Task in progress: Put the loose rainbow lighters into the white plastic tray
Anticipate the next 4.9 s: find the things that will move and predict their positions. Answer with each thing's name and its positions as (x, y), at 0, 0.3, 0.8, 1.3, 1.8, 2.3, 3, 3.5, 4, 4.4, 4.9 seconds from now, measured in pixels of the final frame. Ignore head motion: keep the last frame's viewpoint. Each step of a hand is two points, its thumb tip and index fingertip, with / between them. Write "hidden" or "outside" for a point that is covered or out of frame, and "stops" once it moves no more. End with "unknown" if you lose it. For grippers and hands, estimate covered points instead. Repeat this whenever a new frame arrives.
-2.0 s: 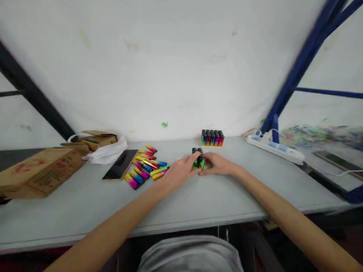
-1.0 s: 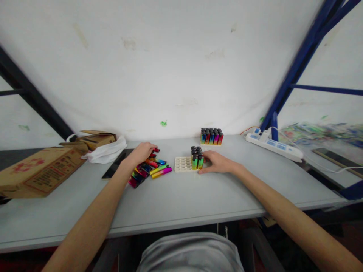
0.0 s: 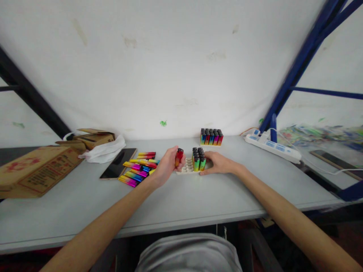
red and gold lighter: (179, 156) (179, 158) (180, 158) (179, 156) (186, 155) stops
blue and gold lighter: (159, 162) (159, 162) (159, 162) (159, 162) (159, 162) (159, 162) (161, 163) (165, 141) (174, 155) (177, 157) (187, 158)
left hand: (180, 147)/(182, 162) (183, 152)/(181, 163) (184, 152)/(182, 162) (183, 150)/(185, 156) (189, 157)/(192, 155) (189, 157)/(189, 157) (159, 163)/(162, 160) (171, 143)/(167, 141) (177, 150)/(175, 160) (179, 149)/(182, 156) (187, 160)/(189, 157)

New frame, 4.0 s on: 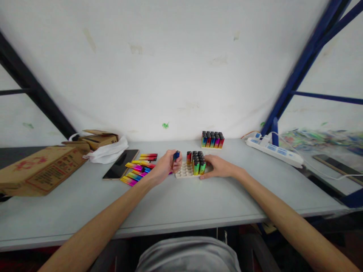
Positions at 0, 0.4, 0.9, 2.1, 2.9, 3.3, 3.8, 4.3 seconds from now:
blue and gold lighter: (176, 157) (178, 159) (188, 160) stops
magenta and gold lighter: hidden hidden hidden (163, 174) (167, 149) (172, 154) (174, 157) (184, 157)
left hand: (178, 152)/(177, 161) (181, 151)/(183, 158) (189, 162)/(191, 159) (165, 174)/(160, 171) (173, 151)/(171, 153) (174, 145)/(176, 157) (177, 152)/(175, 160) (187, 154)/(186, 158)

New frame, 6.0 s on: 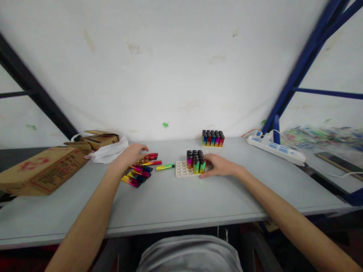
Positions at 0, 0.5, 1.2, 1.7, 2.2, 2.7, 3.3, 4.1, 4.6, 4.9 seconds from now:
gold lighter: hidden (146, 158) (177, 157) (178, 161) (188, 162) (190, 164) (190, 166) (190, 166) (190, 166) hidden
red and gold lighter: (153, 163) (153, 163) (153, 163) (153, 163) (153, 163) (153, 163) (160, 163) (176, 159) (178, 158) (188, 165)
left hand: (147, 154)/(148, 153) (149, 163)/(147, 161) (180, 149)/(183, 160) (180, 155)/(179, 164) (189, 159)/(190, 158) (192, 167)/(193, 160) (162, 164)/(161, 163) (178, 152)/(178, 163) (180, 150)/(183, 158) (189, 162)/(191, 161)

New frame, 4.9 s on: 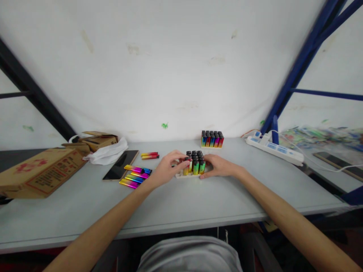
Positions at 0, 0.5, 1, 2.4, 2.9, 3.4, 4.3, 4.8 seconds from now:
green and gold lighter: (161, 169) (161, 169) (161, 169) (170, 154) (177, 160) (182, 159) stops
red and gold lighter: (150, 157) (150, 157) (150, 157) (150, 157) (150, 157) (150, 157) (156, 156) (164, 146)
left hand: (189, 163)/(190, 161) (193, 170)/(194, 165) (171, 163)/(169, 161) (180, 152)/(174, 159) (182, 154)/(180, 155) (185, 156)/(185, 154) (157, 158)/(159, 156) (170, 149)/(168, 147)

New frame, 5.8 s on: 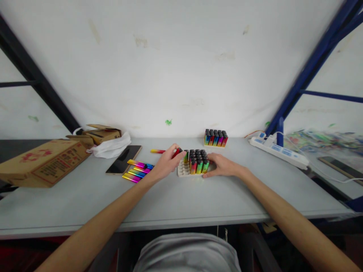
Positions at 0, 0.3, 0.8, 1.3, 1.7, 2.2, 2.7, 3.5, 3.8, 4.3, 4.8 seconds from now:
red and gold lighter: (176, 153) (176, 152) (182, 157) (185, 158) stops
red and gold lighter: (158, 151) (158, 151) (158, 151) (158, 151) (158, 151) (158, 151) (158, 151) (166, 150) (162, 148) stops
blue and gold lighter: (146, 166) (146, 166) (146, 166) (146, 166) (146, 166) (146, 166) (146, 166) (164, 153) stops
bunch of rainbow lighters: (136, 172) (136, 172) (136, 172) (136, 172) (136, 172) (136, 172) (136, 172) (164, 162) (157, 161) stops
black smartphone: (124, 159) (124, 159) (124, 159) (124, 159) (124, 159) (124, 159) (124, 159) (124, 159) (124, 159) (112, 163) (116, 161)
left hand: (186, 152)/(179, 155) (185, 151)/(182, 156) (186, 154)/(188, 152) (187, 160)/(188, 156) (187, 160)/(187, 153) (176, 148)/(176, 154) (159, 153)/(160, 144) (168, 154)/(168, 150) (155, 149)/(157, 144) (146, 154)/(145, 151) (166, 151)/(168, 151)

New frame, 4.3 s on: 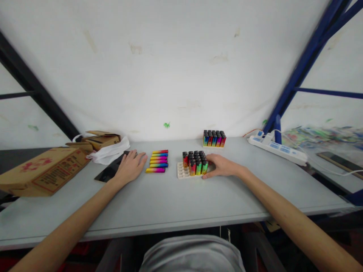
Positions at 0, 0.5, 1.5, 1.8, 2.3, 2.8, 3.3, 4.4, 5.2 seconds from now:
red and gold lighter: (162, 151) (163, 151) (172, 155) (174, 159) (177, 160) (176, 157) (187, 162) stops
blue and gold lighter: (160, 152) (160, 152) (160, 152) (160, 152) (160, 152) (160, 152) (160, 152) (161, 147) (171, 157)
left hand: (145, 158)/(145, 155) (166, 154)/(167, 154) (181, 153)/(173, 163) (181, 157)/(174, 166) (186, 159)/(181, 166) (179, 150)/(180, 156) (187, 163)/(190, 159) (166, 150)/(165, 147) (173, 153)/(174, 161)

